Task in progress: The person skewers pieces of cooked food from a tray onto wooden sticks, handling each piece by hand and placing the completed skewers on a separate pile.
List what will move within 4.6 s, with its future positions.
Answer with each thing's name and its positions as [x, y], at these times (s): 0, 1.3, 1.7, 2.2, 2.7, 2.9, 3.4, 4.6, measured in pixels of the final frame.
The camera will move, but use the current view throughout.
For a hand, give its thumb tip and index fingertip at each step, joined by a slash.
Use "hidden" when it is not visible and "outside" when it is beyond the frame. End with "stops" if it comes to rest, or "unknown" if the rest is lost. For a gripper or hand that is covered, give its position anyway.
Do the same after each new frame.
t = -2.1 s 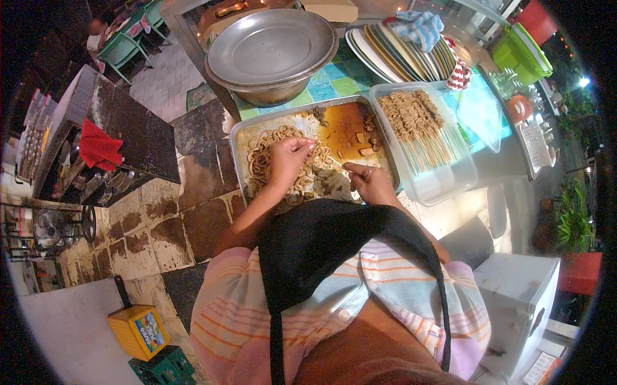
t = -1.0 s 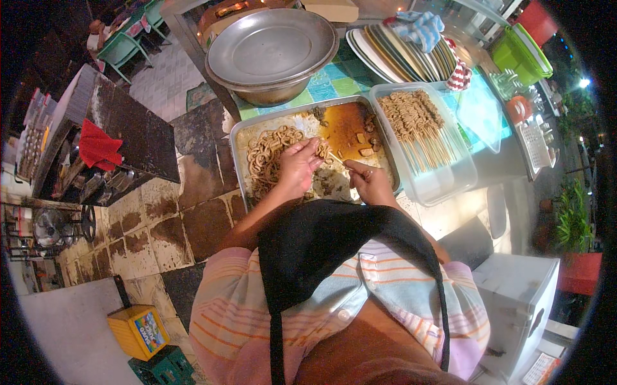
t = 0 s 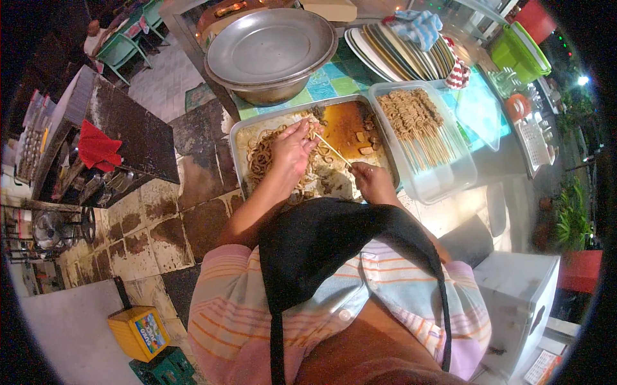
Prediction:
wooden skewer: [334, 150] [328, 133] [345, 134] [356, 134] [414, 114] [404, 116] [399, 116] [377, 113]
curly strip of cooked intestine: [313, 130] [337, 145] [350, 144] [363, 146] [416, 128] hidden hidden [379, 129]
left hand: [307, 124]/[310, 121] [337, 136]/[336, 130] [301, 141]/[299, 131] [315, 145]/[313, 144] [335, 143]/[335, 143] [331, 142]/[331, 141] [327, 143]/[327, 143] [328, 151]/[331, 147]
right hand: [355, 171]/[353, 170] [350, 162]/[348, 161] [360, 161]/[355, 158] [371, 164]/[368, 159] [415, 136]/[414, 134] [411, 139]/[411, 138] [408, 135]/[408, 134] [383, 147]/[381, 139]

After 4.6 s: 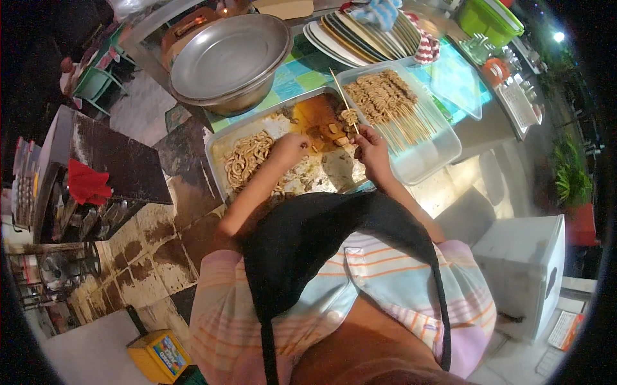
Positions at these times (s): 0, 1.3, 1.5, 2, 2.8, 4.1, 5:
wooden skewer: [345, 102] [326, 126] [326, 126] [336, 131] [313, 136] [314, 138] [316, 131]
curly strip of cooked intestine: [350, 117] [340, 140] [340, 140] [345, 143] [333, 146] [334, 148] [337, 143]
curly strip of cooked intestine: hidden hidden hidden [302, 152] [285, 131] [289, 129] [287, 122]
left hand: [304, 148]/[306, 144] [271, 143]/[271, 141] [277, 133]/[276, 130] [302, 144]/[298, 144] [278, 115]/[285, 116] [277, 121]/[284, 118] [279, 122]/[291, 122]
right hand: [357, 135]/[354, 127] [348, 153]/[346, 151] [348, 152]/[346, 149] [357, 157]/[355, 155] [346, 159]/[343, 151] stops

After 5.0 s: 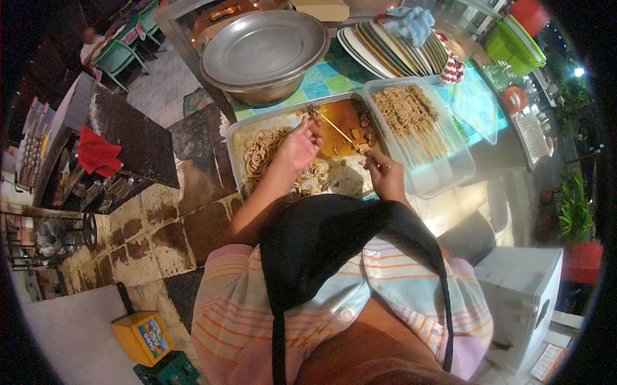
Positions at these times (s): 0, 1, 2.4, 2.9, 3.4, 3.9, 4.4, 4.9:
wooden skewer: [341, 134] [342, 143] [341, 146] [338, 149] [344, 145] stops
curly strip of cooked intestine: [314, 120] [312, 125] [316, 135] [311, 132] [313, 131] stops
right hand: [370, 162]/[368, 155] [372, 169]/[371, 161] stops

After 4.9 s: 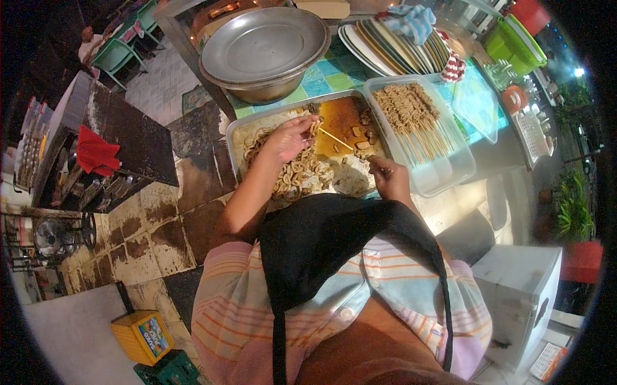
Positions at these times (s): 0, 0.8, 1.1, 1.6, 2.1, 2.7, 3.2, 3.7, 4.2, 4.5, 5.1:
left hand: [307, 119]/[311, 118] [315, 123]/[316, 122] [317, 123]/[318, 123] [309, 122]/[317, 125] [303, 121]/[307, 120] [316, 127]/[315, 128] [317, 126]/[318, 126] [314, 125]/[322, 120] [303, 128]/[306, 125] [304, 126]/[306, 123] [307, 121]/[313, 117]

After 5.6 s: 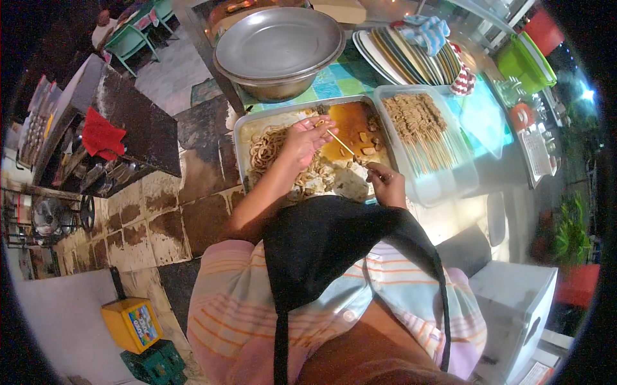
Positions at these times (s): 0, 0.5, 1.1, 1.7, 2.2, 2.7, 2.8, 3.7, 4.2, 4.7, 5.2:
wooden skewer: [345, 147] [345, 145] [344, 135] [344, 134] [362, 133] [364, 136] [364, 134] [361, 139] [349, 139] [346, 144] [344, 149]
curly strip of cooked intestine: [360, 161] [356, 158] [354, 157] [354, 155] [368, 151] [373, 154] [373, 154] [371, 156] [362, 153] [362, 158] [360, 161]
curly strip of cooked intestine: [322, 126] [324, 126] [351, 148] [349, 142] [365, 142] [368, 145] [369, 144] [366, 149] [358, 148] [358, 154] [355, 157]
left hand: [326, 124]/[328, 118] [324, 119]/[329, 116] [346, 132]/[351, 131] [352, 143]/[353, 135] [317, 139]/[319, 133] [310, 130]/[312, 128] [307, 130]/[308, 128] [320, 119]/[320, 118] [320, 112]/[320, 107] [321, 116]/[320, 112] [323, 118]/[327, 115]
right hand: [371, 173]/[369, 166] [369, 171]/[366, 167] [364, 167]/[361, 168] [362, 163]/[360, 166] [373, 164]/[370, 163] [379, 169]/[377, 163] [379, 169]/[377, 162] [379, 172]/[377, 165] [375, 173]/[373, 164] [376, 177]/[373, 167] [378, 179]/[373, 168]

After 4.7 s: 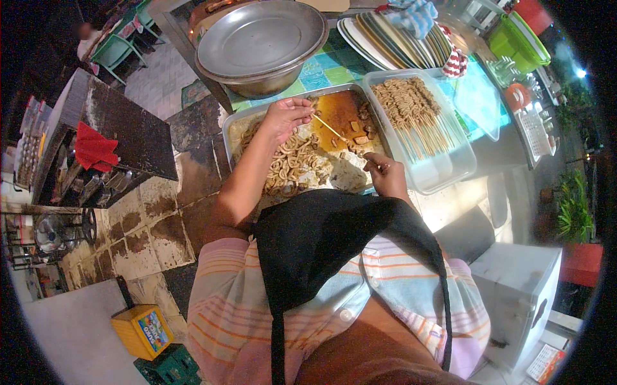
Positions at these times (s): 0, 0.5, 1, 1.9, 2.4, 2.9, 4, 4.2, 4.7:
wooden skewer: [337, 135] [335, 140] [338, 134] [338, 134] [338, 140] [343, 123] stops
short strip of cooked intestine: [312, 115] [307, 121] [310, 113] [315, 116] [337, 140] [346, 128] stops
left hand: [309, 108]/[308, 104] [311, 110]/[316, 107] [304, 110]/[305, 108] [309, 107]/[312, 105] [321, 111]/[324, 112] [339, 117]/[343, 116] [338, 133]/[342, 125] [338, 133]/[342, 124] [337, 124]/[343, 114]
right hand: [370, 167]/[366, 156] [372, 168]/[366, 158] [373, 167]/[367, 157] [369, 167]/[366, 156] [362, 171]/[355, 165] [364, 156]/[359, 149] stops

